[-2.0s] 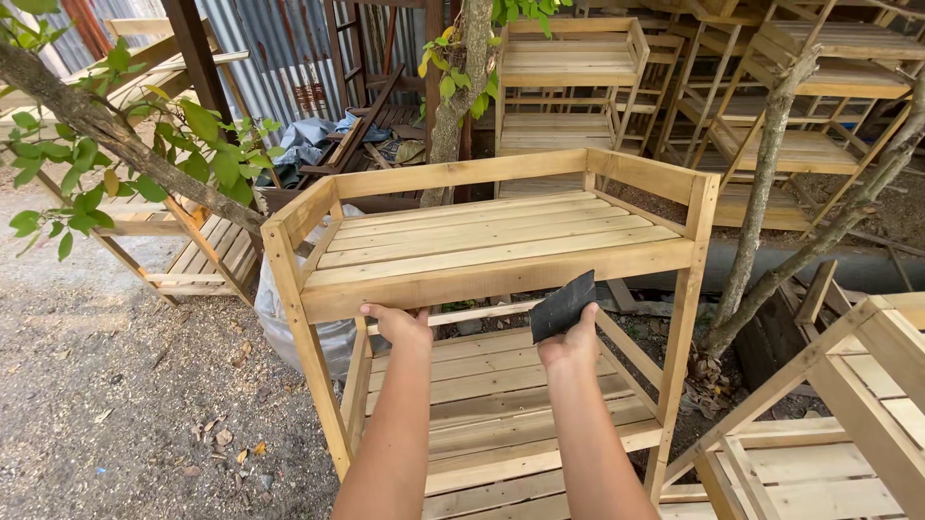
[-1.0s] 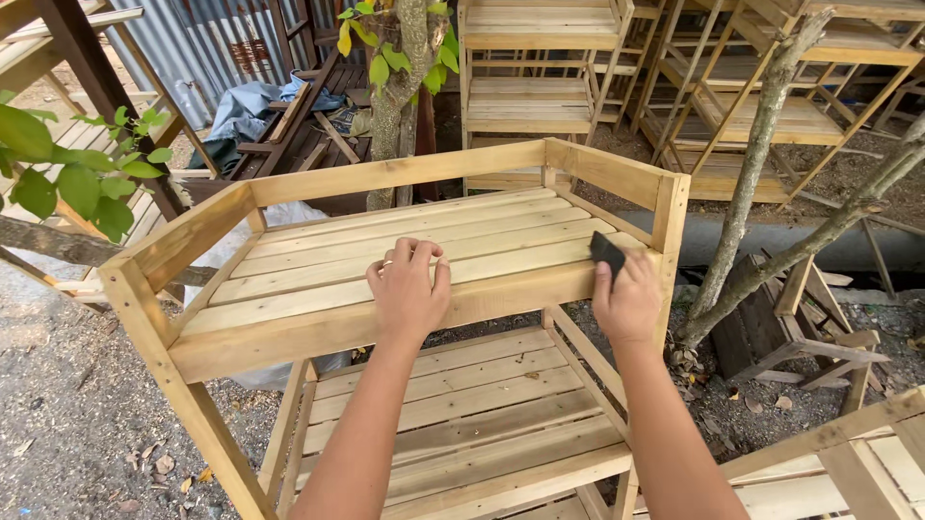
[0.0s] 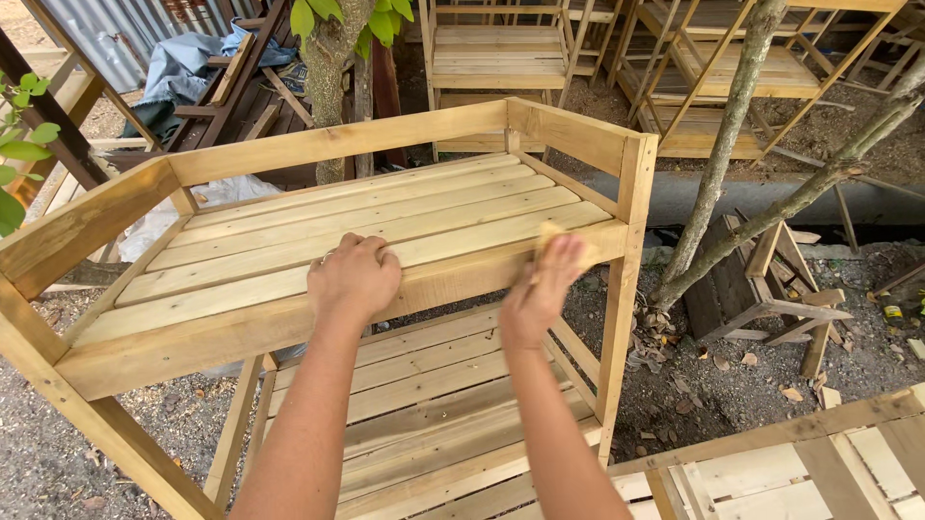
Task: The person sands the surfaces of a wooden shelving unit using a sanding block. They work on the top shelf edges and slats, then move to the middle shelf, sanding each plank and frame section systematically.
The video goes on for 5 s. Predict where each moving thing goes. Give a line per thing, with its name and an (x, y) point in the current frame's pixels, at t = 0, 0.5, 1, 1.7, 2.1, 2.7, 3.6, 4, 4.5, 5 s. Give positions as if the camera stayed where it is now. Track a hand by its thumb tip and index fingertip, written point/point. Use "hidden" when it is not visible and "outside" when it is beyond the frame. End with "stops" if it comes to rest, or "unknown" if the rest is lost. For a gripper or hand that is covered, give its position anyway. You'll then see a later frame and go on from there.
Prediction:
yellow and black folded sandpaper: (564, 248) (510, 270) (454, 300) (518, 251) (253, 305) (241, 322) (249, 320) (181, 337) (206, 338) (155, 334)
left hand: (383, 253)/(381, 244) (378, 255)/(377, 246) (374, 255)/(374, 244) (356, 261)/(373, 225) (137, 333)/(129, 293) (163, 292)/(177, 280) (49, 294)/outside (52, 301)/(82, 281) (41, 305)/(84, 280) (40, 301)/(82, 281)
right hand: (523, 270)/(549, 241) (508, 283)/(521, 250) (487, 301)/(463, 273) (518, 275)/(527, 243) (246, 346)/(200, 322) (238, 348)/(218, 323) (236, 335)/(217, 312) (176, 362)/(142, 336) (183, 372)/(165, 340) (162, 338)/(155, 324)

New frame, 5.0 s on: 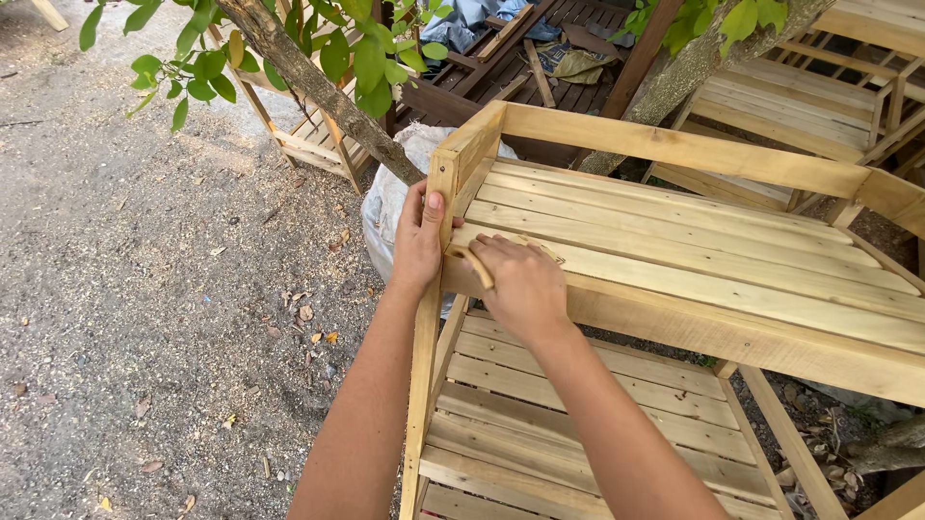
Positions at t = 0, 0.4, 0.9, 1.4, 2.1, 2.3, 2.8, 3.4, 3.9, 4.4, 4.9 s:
yellow and black folded sandpaper: (491, 256) (489, 243) (530, 264) (514, 257) (528, 268) (511, 259) (530, 269) (495, 258) (502, 265) (503, 249) (501, 245)
left hand: (438, 191)/(445, 184) (438, 197)/(444, 194) (437, 199)/(451, 211) (434, 199)/(446, 211) (436, 198)/(448, 204) (434, 197)/(448, 207) (436, 196)/(448, 211) (432, 191)/(448, 207) stops
right hand: (500, 263)/(491, 247) (470, 267)/(472, 247) (478, 277)/(479, 248) (475, 279)/(476, 249) (487, 279)/(483, 254) (486, 273)/(482, 254) (486, 282)/(479, 251) (482, 278)/(475, 252) (477, 272)/(470, 247) stops

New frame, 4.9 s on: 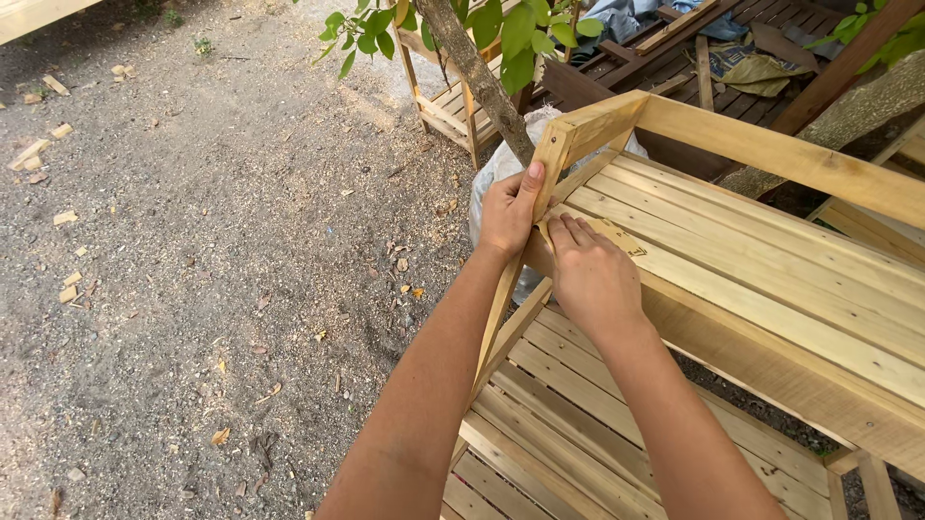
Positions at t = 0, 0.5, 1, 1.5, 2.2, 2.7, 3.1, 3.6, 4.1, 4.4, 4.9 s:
yellow and black folded sandpaper: (596, 237) (606, 254) (600, 249) (587, 241) (651, 304) (864, 390) (683, 360) (676, 306) (682, 342) (708, 347) (754, 358)
left hand: (538, 165)/(551, 186) (540, 165)/(550, 185) (535, 163)/(549, 186) (532, 164)/(548, 190) (536, 170)/(549, 194) (535, 187)/(512, 146) (678, 350)/(707, 298) (647, 323)/(697, 282) (683, 345)/(673, 314) (699, 355)/(709, 364) (755, 360)/(740, 334)
right hand: (559, 251)/(561, 227) (574, 260)/(565, 224) (569, 260)/(565, 228) (561, 265)/(556, 228) (603, 322)/(591, 285) (813, 401)/(826, 365) (664, 399)/(675, 371) (918, 395)/(909, 389) (892, 384)/(888, 379) stops

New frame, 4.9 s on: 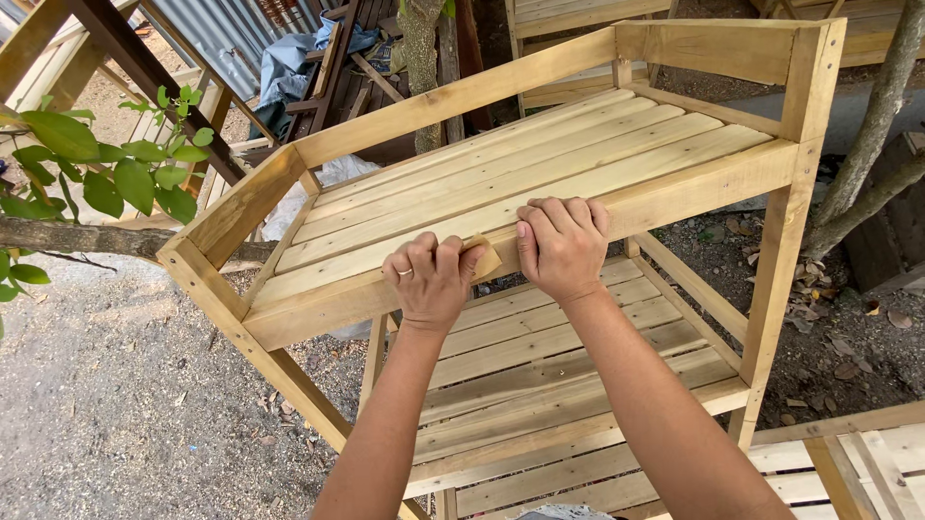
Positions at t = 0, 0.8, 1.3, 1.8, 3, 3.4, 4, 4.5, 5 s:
yellow and black folded sandpaper: (477, 259) (474, 275) (489, 265) (485, 269) (487, 265) (343, 294) (401, 282) (357, 309) (346, 331)
left hand: (480, 259)/(455, 253) (489, 271)/(456, 262) (514, 273)/(485, 245) (508, 282)/(479, 242) (505, 289)/(478, 236) (358, 296)/(308, 257) (411, 310)/(405, 266) (353, 325)/(357, 289) (343, 340)/(363, 309)
right hand: (520, 219)/(522, 212) (580, 180)/(575, 170) (596, 193)/(584, 190) (593, 196)/(582, 193) (592, 196)/(583, 197) (599, 190)/(585, 193) (612, 194)/(594, 201) stops

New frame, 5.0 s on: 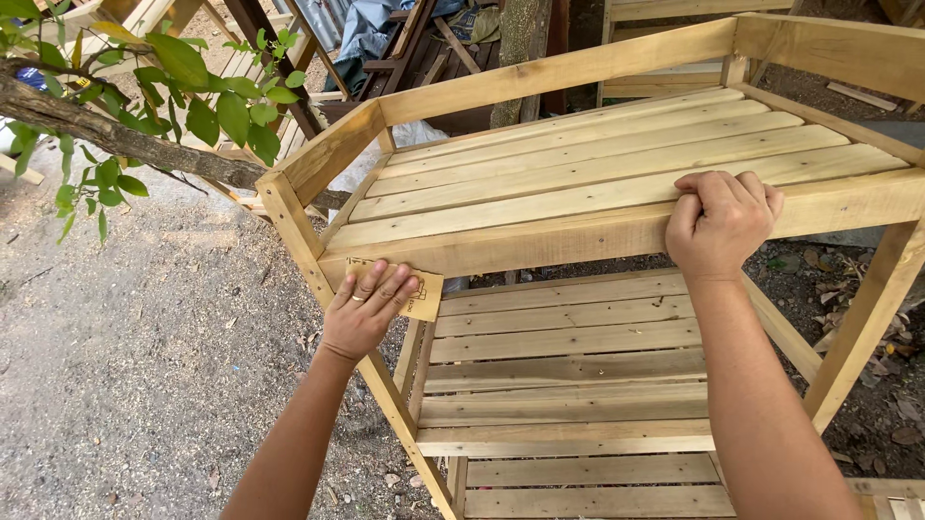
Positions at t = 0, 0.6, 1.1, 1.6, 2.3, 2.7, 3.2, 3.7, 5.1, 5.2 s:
yellow and black folded sandpaper: (403, 289) (419, 281) (446, 280) (453, 273) (467, 271) (454, 269) (471, 260) (719, 223) (796, 204) (860, 207)
left hand: (398, 296)/(423, 271) (407, 294)/(444, 277) (434, 288)/(470, 273) (436, 281)/(474, 268) (448, 281)/(483, 267) (452, 281)/(460, 251) (462, 277)/(476, 242) (702, 250)/(723, 208) (606, 203)/(607, 239) (600, 195)/(606, 214)
right hand: (706, 197)/(684, 199) (704, 198)/(683, 202) (704, 199)/(683, 204) (701, 196)/(681, 200) (706, 198)/(683, 203) (708, 198)/(682, 198) (787, 278)/(765, 260) (733, 304)/(737, 267) (750, 222)/(773, 182) (774, 215)/(824, 176)

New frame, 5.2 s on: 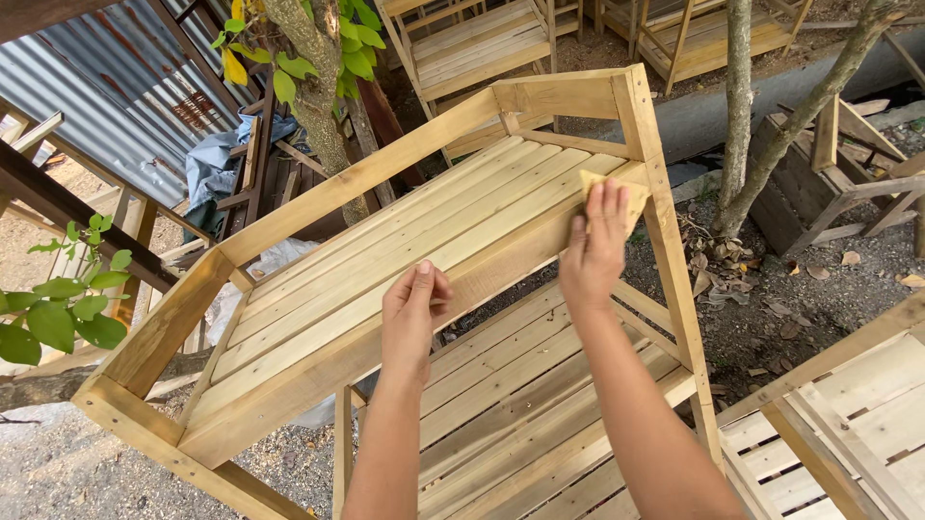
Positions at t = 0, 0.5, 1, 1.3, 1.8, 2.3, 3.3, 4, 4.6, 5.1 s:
yellow and black folded sandpaper: (613, 201) (607, 214) (623, 203) (605, 171) (605, 172) (573, 200) (665, 182) (587, 236) stops
left hand: (430, 266)/(442, 279) (455, 244)/(452, 233) (490, 211)/(487, 199) (468, 202)/(476, 199) (476, 203)/(483, 209) (490, 206)/(489, 214) (500, 230)/(488, 214) (515, 219)/(502, 202) (513, 217)/(506, 208) (513, 217)/(507, 209)
right hand: (567, 226)/(579, 188) (581, 236)/(598, 201) (591, 226)/(608, 192) (591, 192)/(583, 174) (588, 191)/(589, 186) (567, 213)/(572, 193) (652, 207)/(661, 183) (582, 240)/(573, 230) (603, 219)/(575, 223) (588, 224)/(571, 249)

